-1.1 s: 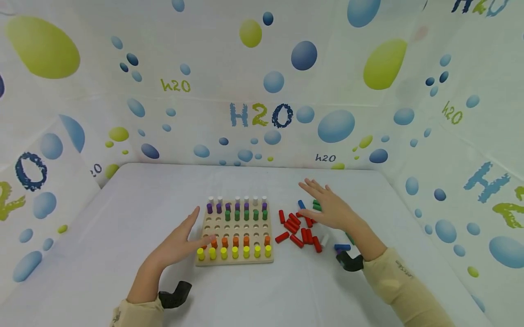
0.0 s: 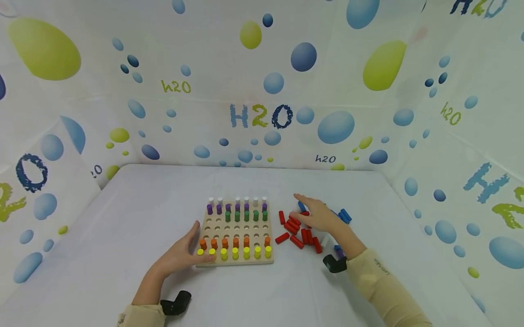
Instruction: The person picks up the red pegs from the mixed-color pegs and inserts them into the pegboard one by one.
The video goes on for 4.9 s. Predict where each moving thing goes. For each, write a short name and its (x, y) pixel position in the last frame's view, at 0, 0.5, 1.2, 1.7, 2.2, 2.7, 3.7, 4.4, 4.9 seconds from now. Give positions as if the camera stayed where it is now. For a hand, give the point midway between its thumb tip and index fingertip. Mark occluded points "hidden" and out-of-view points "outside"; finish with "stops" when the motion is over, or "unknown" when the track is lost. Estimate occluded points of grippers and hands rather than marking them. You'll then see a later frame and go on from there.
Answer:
red cylindrical peg: (295, 219) (295, 219) hidden hidden (295, 217) (294, 217) (292, 214) (289, 208) (285, 206)
right hand: (286, 205) (283, 209) (283, 214) (284, 215) (285, 217) (284, 217) (282, 214) (279, 209) (275, 207)

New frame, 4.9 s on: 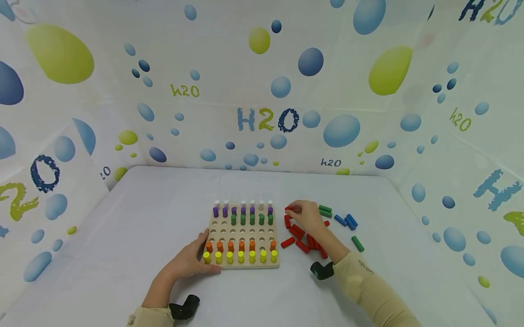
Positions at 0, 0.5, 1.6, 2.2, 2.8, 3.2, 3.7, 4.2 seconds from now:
red cylindrical peg: (291, 209) (283, 212) (266, 211) (254, 210) (235, 211) (225, 218) (216, 224) (213, 227)
right hand: (280, 211) (274, 210) (257, 210) (245, 210) (228, 213) (217, 217) (206, 221) (205, 224)

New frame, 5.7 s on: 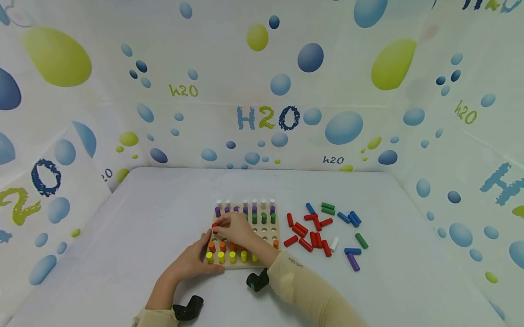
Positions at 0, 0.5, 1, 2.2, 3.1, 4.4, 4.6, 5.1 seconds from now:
right hand: (208, 227) (216, 222) (229, 215) (271, 208) (282, 217) stops

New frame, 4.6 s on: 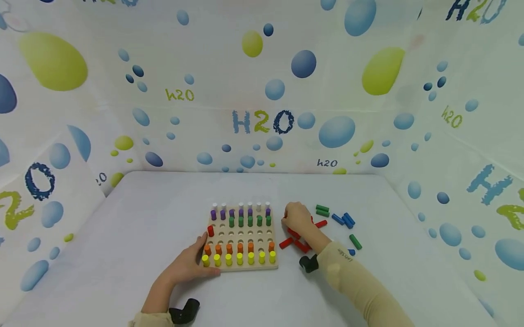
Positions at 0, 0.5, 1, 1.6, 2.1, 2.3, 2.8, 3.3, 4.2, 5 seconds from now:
red cylindrical peg: (285, 218) (287, 216) (285, 212) (280, 204) (271, 200) (267, 200) (254, 200) (243, 202) (225, 211) (221, 222)
right hand: (278, 220) (277, 217) (276, 210) (273, 201) (264, 197) (260, 196) (248, 198) (237, 200) (218, 209) (214, 219)

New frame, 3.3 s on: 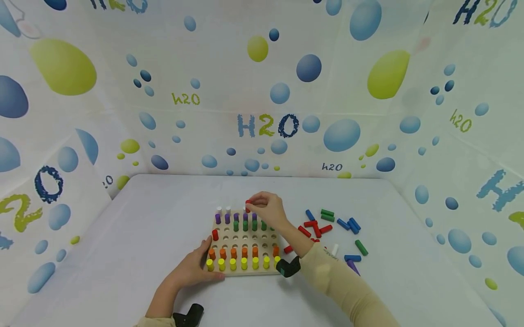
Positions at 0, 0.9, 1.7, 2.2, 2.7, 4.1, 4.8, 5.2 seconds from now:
red cylindrical peg: (248, 206) (229, 215) (225, 226) (225, 232) stops
right hand: (242, 204) (223, 212) (219, 222) (218, 227) (218, 230) (220, 227) (238, 215) (253, 211)

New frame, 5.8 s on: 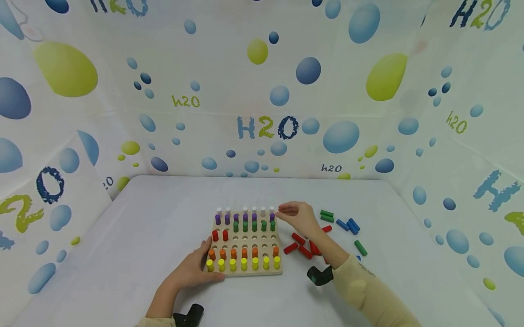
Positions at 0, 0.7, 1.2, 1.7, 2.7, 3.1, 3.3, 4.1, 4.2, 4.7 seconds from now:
red cylindrical peg: (304, 232) (304, 232) (304, 232) (304, 232) (301, 229) (300, 228) (300, 228) (299, 219) stops
right hand: (271, 211) (285, 215) (292, 218) (293, 222) (291, 231) (291, 232) (291, 231) (290, 222) (290, 220) (290, 214)

